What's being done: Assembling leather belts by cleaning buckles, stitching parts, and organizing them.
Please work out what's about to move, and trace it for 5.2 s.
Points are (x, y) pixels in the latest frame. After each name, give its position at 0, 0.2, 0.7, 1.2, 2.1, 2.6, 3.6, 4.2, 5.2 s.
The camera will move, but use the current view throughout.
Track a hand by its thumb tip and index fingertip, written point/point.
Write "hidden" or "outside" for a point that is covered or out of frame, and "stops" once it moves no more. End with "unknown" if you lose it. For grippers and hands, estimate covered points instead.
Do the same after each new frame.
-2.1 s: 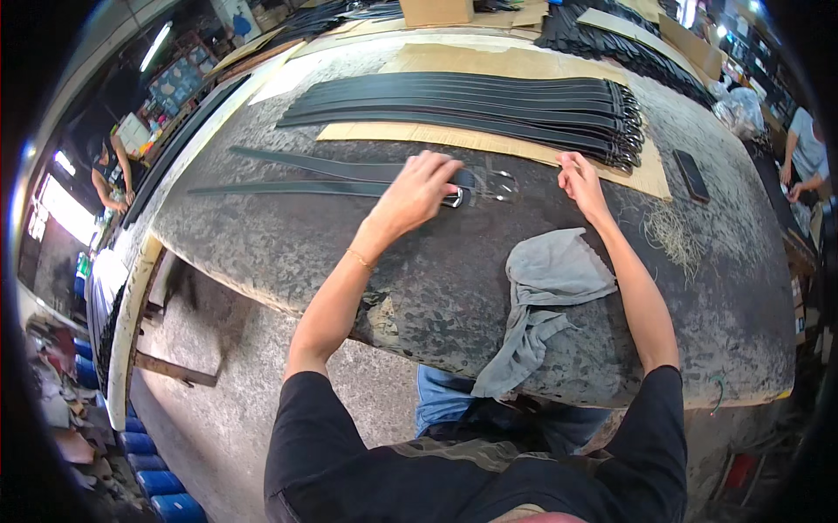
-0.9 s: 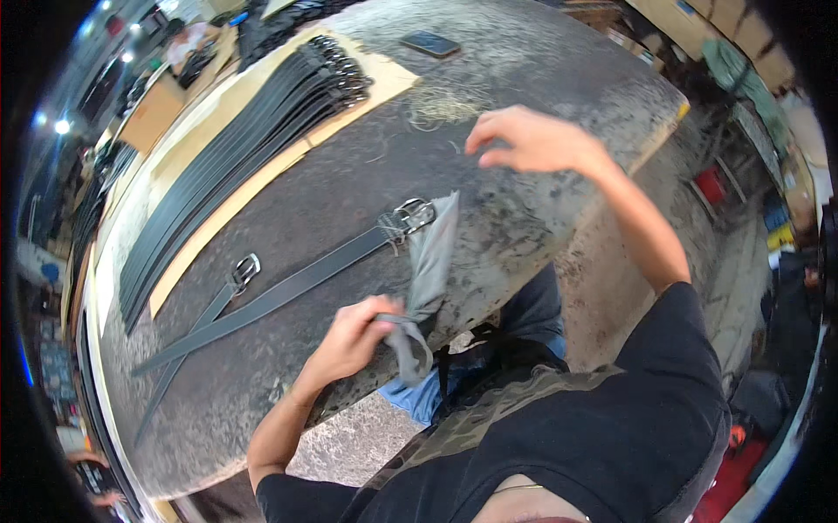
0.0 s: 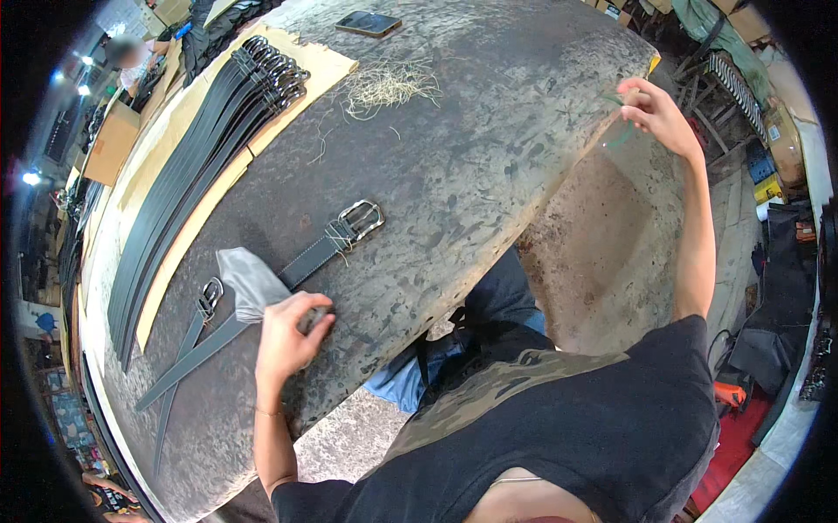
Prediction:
dark leather belt with silver buckle: (240, 322) (240, 322) (240, 322) (240, 322) (240, 322) (240, 322) (260, 310) (260, 308) (249, 307)
gray cleaning cloth: (266, 290) (312, 295) (364, 287) (439, 253) (621, 162) (347, 307) (323, 300) hidden (322, 305)
curved green incense coil piece: (626, 120) (644, 120) (613, 144) (602, 148) (648, 160) (667, 167) (374, 204) (379, 209) (369, 208)
left hand: (329, 320)/(325, 303) (347, 344)/(340, 322) (401, 322)/(372, 284) (456, 280)/(426, 234) (601, 163)/(606, 146) (359, 239)/(343, 233) (354, 259)/(345, 248) stops
right hand: (623, 112)/(618, 107) (644, 122)/(639, 112) (609, 155)/(606, 148) (600, 166)/(599, 161) (638, 162)/(645, 152) (668, 180)/(664, 175) (393, 212)/(397, 207) (393, 217)/(397, 211) (389, 211)/(393, 208)

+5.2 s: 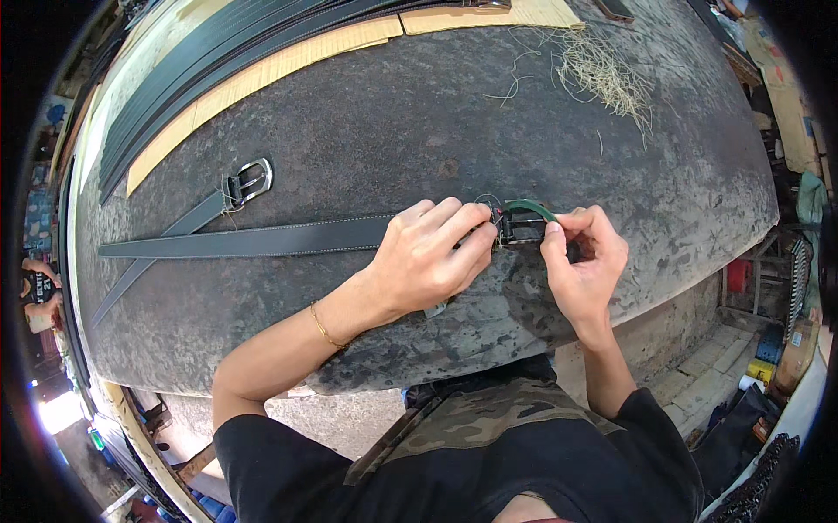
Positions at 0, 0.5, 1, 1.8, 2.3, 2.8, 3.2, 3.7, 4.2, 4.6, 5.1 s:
dark leather belt with silver buckle: (308, 238) (345, 241) (345, 241) (294, 253) (308, 244) (309, 243) (307, 245) (358, 249) (358, 249) (317, 257) (321, 248)
gray cleaning cloth: (436, 307) (524, 127) (429, 194) hidden hidden hidden hidden (510, 143) (447, 156) (416, 276) (410, 283)
curved green incense coil piece: (542, 212) (670, 221) (672, 211) (533, 226) (520, 237) (520, 239) (523, 238) (669, 242) (671, 238) (566, 220) (546, 230)
left hand: (479, 244)/(485, 232) (571, 77)/(565, 70) (487, 140)/(508, 123) (452, 240)/(459, 234) (447, 248)/(457, 240) (446, 247)/(457, 240) (445, 246)/(454, 240) (564, 90)/(562, 81) (523, 127)/(514, 103) (481, 243)/(484, 195) (485, 243)/(486, 196)
right hand: (551, 225)/(558, 226) (668, 233)/(664, 232) (672, 224)/(668, 227) (542, 241)/(550, 246) (530, 252)/(536, 257) (528, 254)/(535, 257) (529, 253)/(536, 257) (666, 256)/(664, 258) (669, 251)/(667, 251) (573, 236)/(574, 240) (554, 244)/(561, 252)

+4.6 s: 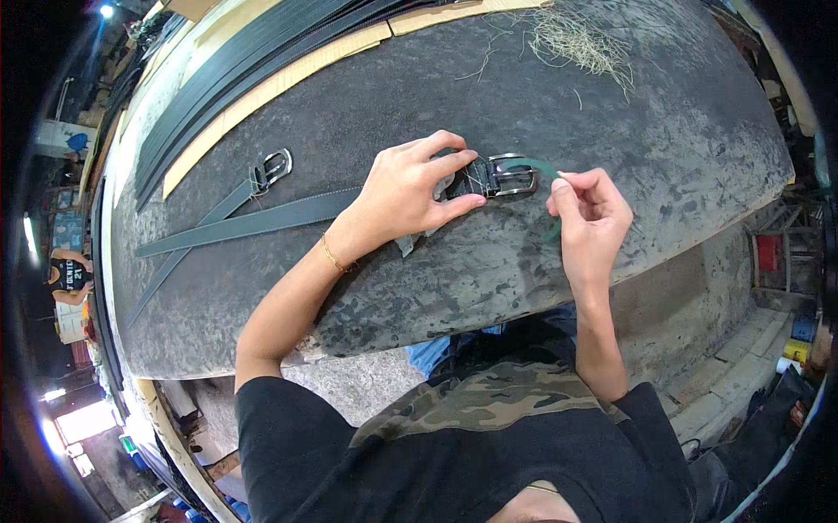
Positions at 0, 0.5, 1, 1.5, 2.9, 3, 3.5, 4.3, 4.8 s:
dark leather belt with silver buckle: (321, 208) (324, 200) (324, 200) (313, 204) hidden hidden (309, 206) (382, 206) (382, 206)
gray cleaning cloth: (416, 235) (412, 243) (412, 243) (414, 243) hidden hidden (429, 218) (430, 175) (493, 47)
curved green incense coil piece: (547, 169) (531, 182) (532, 183) (555, 170) (492, 168) (493, 168) (492, 167) (606, 146) (738, 261)
left hand: (474, 202)/(471, 158) (477, 201)/(472, 159) (477, 202)/(472, 159) (460, 196)/(476, 184) unknown
right hand: (557, 183)/(558, 186) (542, 194)/(548, 200) (541, 195)/(546, 201) (566, 181)/(566, 185) (497, 183)/(509, 181) (496, 183)/(509, 180) (496, 181)/(511, 179) (617, 167)/(618, 158) (737, 274)/(737, 262)

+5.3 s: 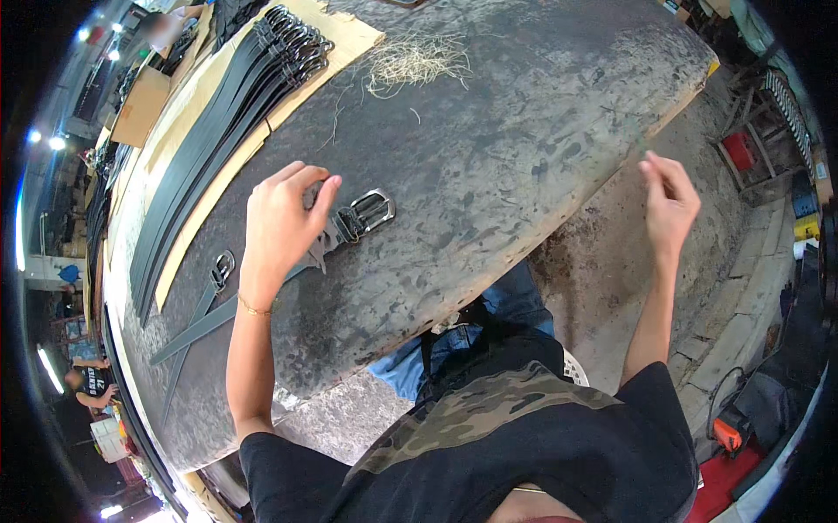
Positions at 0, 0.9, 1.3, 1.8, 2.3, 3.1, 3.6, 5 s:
dark leather belt with silver buckle: (278, 278) (259, 283) (259, 283) (256, 286) (254, 289) (250, 293) (250, 295) (246, 311)
gray cleaning cloth: (318, 235) hidden hidden (345, 253) (356, 257) (352, 282) (367, 260) (370, 270)
curved green incense coil piece: (644, 148) (610, 112) (599, 117) (593, 112) (596, 112) (405, 165) (411, 157) (394, 181)
left hand: (335, 179)/(323, 180) (357, 252)/(355, 241) (364, 243)/(364, 231) (350, 243)/(343, 236) (367, 243)/(365, 228) (368, 272)/(361, 265) (369, 248)/(367, 236) (367, 259)/(355, 243)
right hand: (644, 169)/(642, 162) (620, 130)/(620, 123) (608, 132)/(610, 124) (604, 128)/(605, 121) (608, 128)/(607, 122) (420, 173)/(420, 164) (423, 170)/(425, 161) (409, 191)/(416, 185)

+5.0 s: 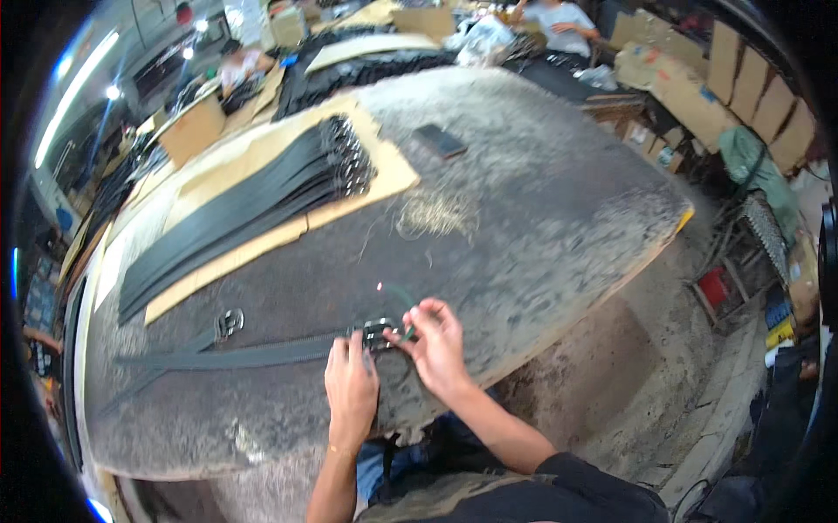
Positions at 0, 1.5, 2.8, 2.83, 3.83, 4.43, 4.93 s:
dark leather belt with silver buckle: (262, 354) (288, 341) (248, 348) (247, 349) (281, 344) stops
curved green incense coil piece: (407, 299) hidden hidden hidden (497, 264) stops
left hand: (368, 353)/(363, 338) (376, 342)/(375, 333) (388, 350)/(381, 341) (390, 350)/(382, 339) (370, 350)/(366, 338) (366, 352)/(365, 338) (364, 344)/(359, 339)
right hand: (416, 310)/(423, 307) (615, 309)/(620, 304) (517, 277)/(519, 275) (520, 276)/(522, 274) (504, 285)/(508, 278) stops

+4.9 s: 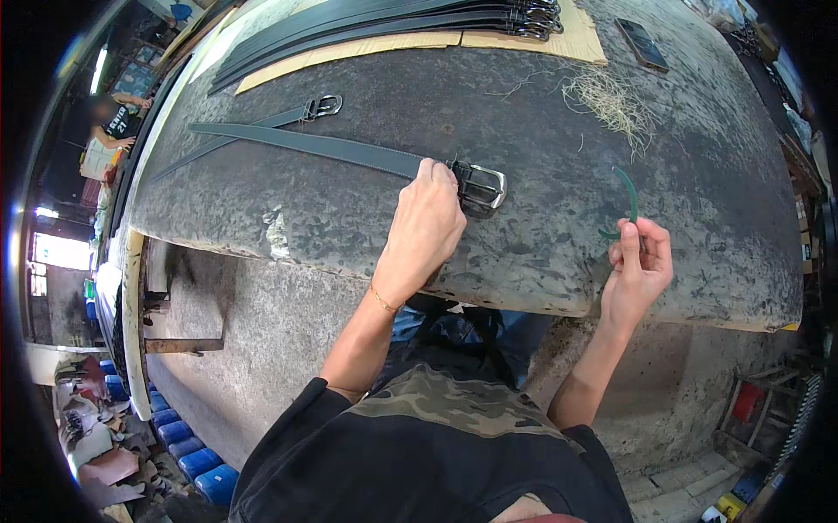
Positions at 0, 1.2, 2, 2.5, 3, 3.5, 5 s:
gray cleaning cloth: hidden (448, 203) (452, 223) (449, 226) (448, 224) (406, 223) (443, 225)
curved green incense coil piece: (632, 199) (635, 189) (506, 187) (497, 193) (497, 192) (518, 176) (492, 191)
left hand: (450, 191)/(447, 184) (453, 196)/(448, 190) (458, 214)/(454, 200) (457, 223)/(451, 204) (455, 215)/(452, 200) (415, 213)/(412, 200) (457, 213)/(450, 210)
right hand: (629, 224)/(634, 221) (634, 213)/(640, 204) (517, 192)/(518, 193) (507, 199)/(508, 194) (510, 195)/(508, 194) (529, 178)/(524, 183) (503, 193)/(507, 194)

